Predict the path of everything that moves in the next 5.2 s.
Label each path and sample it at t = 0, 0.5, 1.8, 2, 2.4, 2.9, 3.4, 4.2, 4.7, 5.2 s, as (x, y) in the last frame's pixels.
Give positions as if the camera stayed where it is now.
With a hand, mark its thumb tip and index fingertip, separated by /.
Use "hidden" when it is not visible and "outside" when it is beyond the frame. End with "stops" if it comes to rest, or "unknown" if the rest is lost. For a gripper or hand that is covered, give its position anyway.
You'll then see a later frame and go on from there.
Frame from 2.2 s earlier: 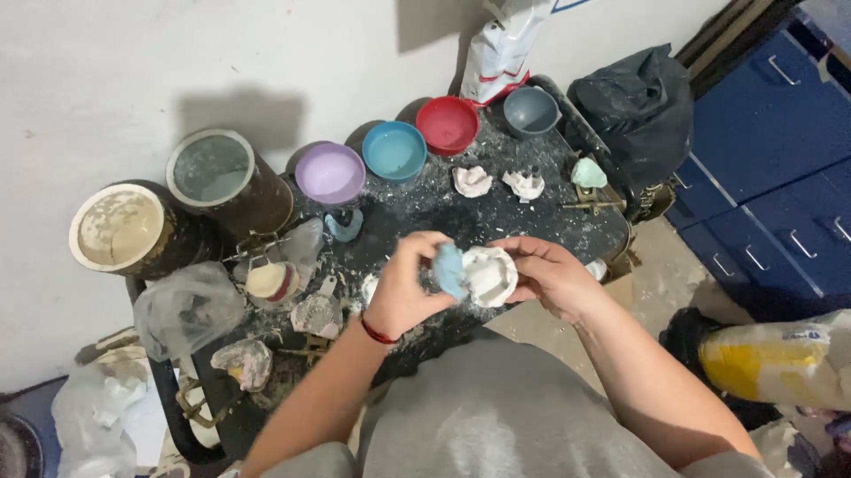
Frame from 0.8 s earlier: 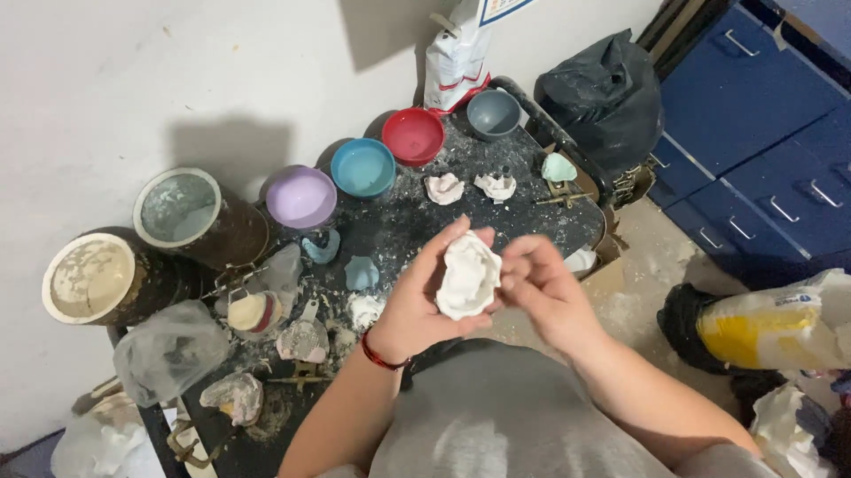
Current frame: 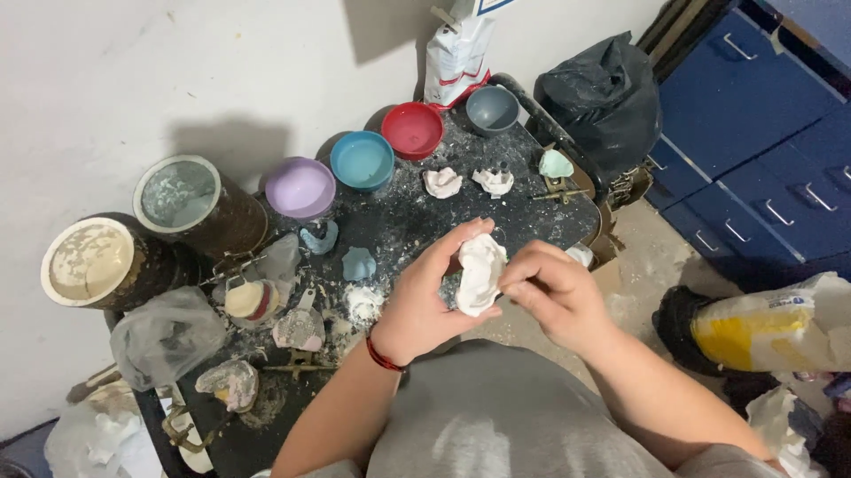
white dental impression: (480, 275) (480, 261) (524, 271) (525, 275) (532, 281) (534, 279) (474, 269) (466, 208) (462, 198) (462, 198)
left hand: (502, 313)/(481, 222) (504, 302)/(471, 211) (552, 315)/(508, 228) (551, 308)/(512, 225) (549, 319)/(525, 232) (551, 322)/(527, 235) (491, 304)/(459, 238) (467, 208)/(449, 187) (447, 228)/(433, 225) (380, 330)/(370, 344)
right hand: (505, 285)/(499, 283) (666, 214)/(674, 219) (571, 241)/(558, 255) (546, 252)/(547, 257) (549, 251)/(556, 257) (570, 250)/(565, 262) (664, 253)/(729, 191) (602, 268)/(610, 260) (621, 258)/(622, 261) (448, 274)/(441, 270)

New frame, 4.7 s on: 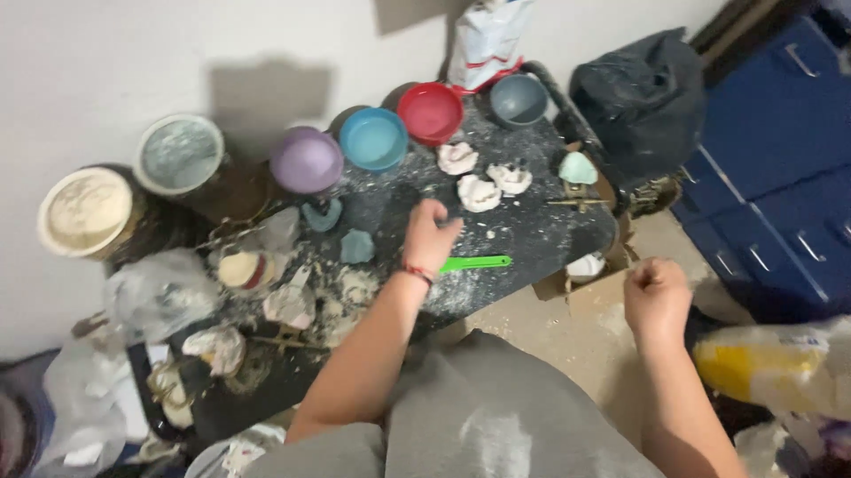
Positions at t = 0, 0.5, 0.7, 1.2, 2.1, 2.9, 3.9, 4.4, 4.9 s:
blue dental cast: (356, 246) (356, 246) (356, 246) (388, 250) (610, 300) outside outside outside hidden
left hand: (457, 223)/(444, 217) (375, 319)/(362, 333) (359, 346)/(351, 355) (316, 362)/(302, 328) (381, 324)/(364, 334) (748, 379)/(742, 362) (797, 211)/(759, 188) (840, 230)/(796, 207) (839, 290)/(830, 298)
right hand: (636, 279)/(636, 282) (451, 271)/(446, 265) (386, 253)/(399, 250) (392, 247)/(405, 247) (621, 304)/(619, 312) outside outside outside (806, 219)/(789, 223)

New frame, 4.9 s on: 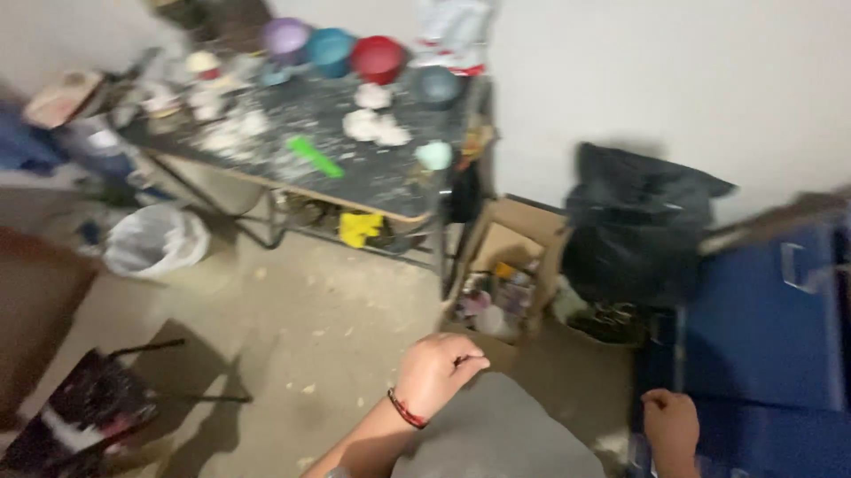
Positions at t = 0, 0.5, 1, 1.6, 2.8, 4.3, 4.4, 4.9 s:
blue cast on brass articulator: (191, 120) (191, 120) (191, 120) (191, 120) (198, 106) (205, 113) (219, 128) (205, 129)
left hand: (486, 359)/(478, 362) (202, 398)/(197, 375) (125, 404)/(122, 397) (109, 234)/(108, 225) (185, 81)/(219, 81) (173, 84)/(208, 56) (168, 89)/(200, 64) (168, 101)/(190, 81)
right hand: (654, 403)/(643, 399) (486, 361)/(496, 329) (338, 280)/(357, 285) (215, 158)/(218, 155) (159, 111)/(189, 111) (204, 132)/(210, 137) (204, 137)/(211, 142) (194, 144)/(196, 141)

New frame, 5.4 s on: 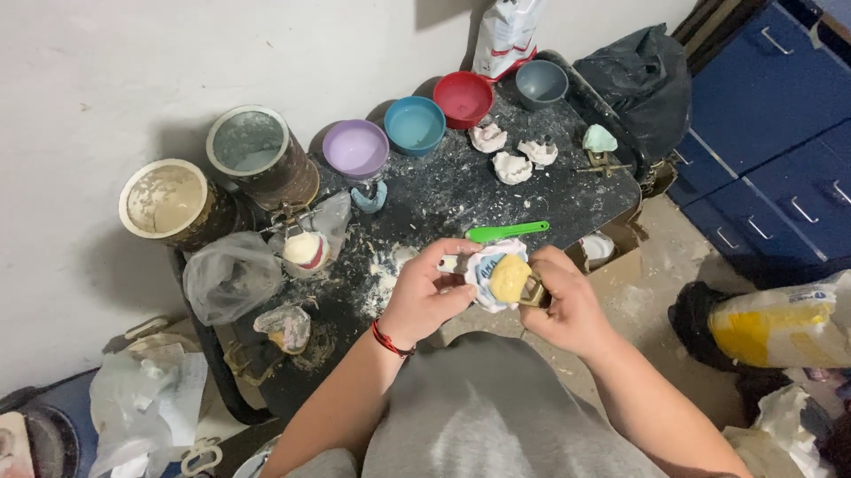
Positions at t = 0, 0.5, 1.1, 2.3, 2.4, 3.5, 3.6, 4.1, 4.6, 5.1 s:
pink impression in metal tray: (495, 274) (481, 268) (447, 281) (457, 297) (459, 290) (469, 277) (466, 274) (461, 261) stops
blue cast on brass articulator: (513, 280) (624, 244) hidden hidden hidden hidden hidden hidden hidden hidden
left hand: (474, 289)/(477, 248) (455, 285)/(452, 243) (421, 298)/(424, 249) (415, 301)/(428, 252) (418, 299)/(423, 251) (473, 310)/(468, 247) (463, 294)/(461, 250) (471, 279)/(460, 244) (463, 268)/(454, 240) (475, 278)/(454, 237)
right hand: (523, 300)/(531, 296) (602, 263)/(582, 228) (432, 269)/(433, 262) (496, 276)/(495, 276) (500, 278)/(500, 278) (495, 273)/(490, 258) (506, 264)/(497, 247) (478, 286)/(481, 279) (526, 254)/(527, 247) (481, 280)/(483, 276)

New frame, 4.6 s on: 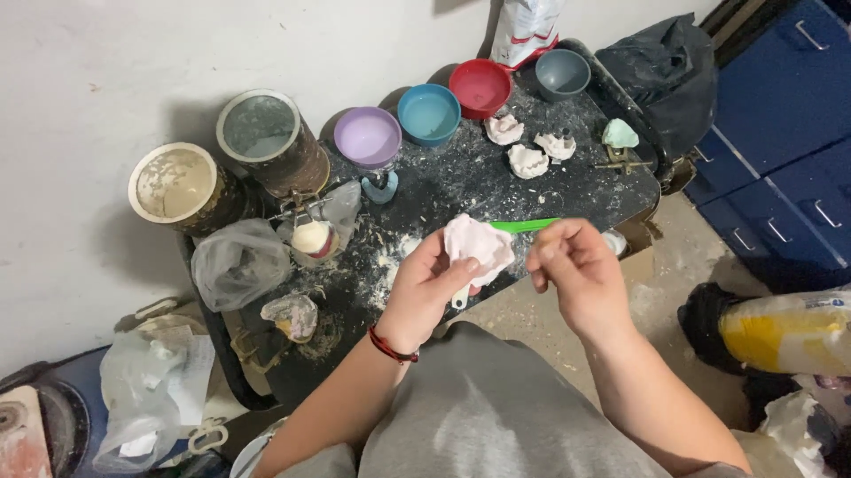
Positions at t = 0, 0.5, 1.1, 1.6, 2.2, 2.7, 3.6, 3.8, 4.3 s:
pink impression in metal tray: (477, 250) (477, 248) (429, 257) (442, 194) (471, 166) stops
blue cast on brass articulator: hidden hidden (443, 253) (443, 253) (443, 253) (441, 254) (679, 288) (753, 309) (699, 260)
green spatula: (524, 226) (524, 226) (524, 226) (524, 226) (514, 223) (560, 210) (569, 211) stops
left hand: (477, 261)/(468, 231) (489, 271)/(469, 228) (427, 267)/(422, 243) (463, 204)/(431, 183) (465, 193)/(442, 151) (440, 268)/(431, 231) (582, 253)/(596, 250) (607, 264)/(606, 267) (595, 301)/(571, 259)
right hand: (543, 249)/(544, 242) (495, 273)/(497, 270) (706, 223)/(737, 211) (646, 276)/(654, 248) (536, 242)/(531, 224) (583, 220)/(576, 209) (643, 310)/(664, 268) (697, 328)/(725, 289) (679, 263)/(680, 256)

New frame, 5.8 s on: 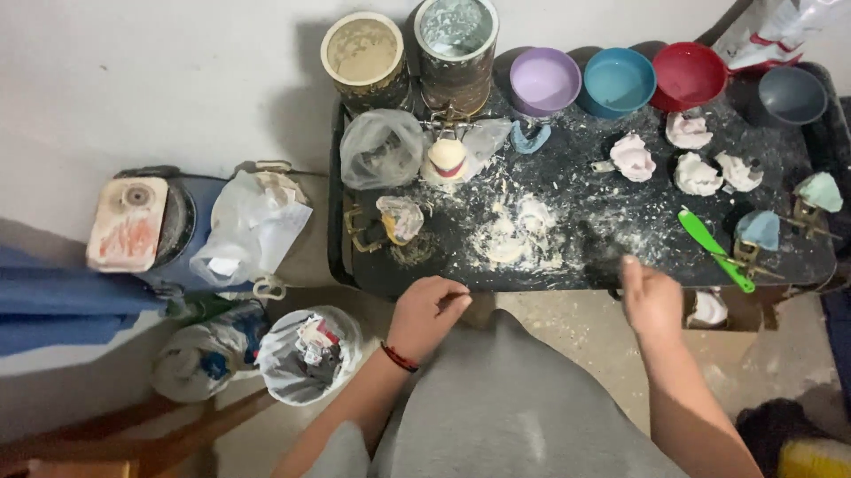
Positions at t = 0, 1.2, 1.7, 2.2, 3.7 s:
articulator with yellow cast and impression tray: (398, 219) (452, 246) (468, 253) (511, 274) (531, 304)
left hand: (467, 297)/(465, 295) (433, 273)/(425, 261) (447, 281)/(439, 268) (471, 266)/(462, 243) (511, 255)/(520, 243)
right hand: (630, 266)/(627, 291) (454, 292)/(469, 251) (456, 306)/(476, 260) (520, 332)/(543, 287) (558, 326)/(560, 292)

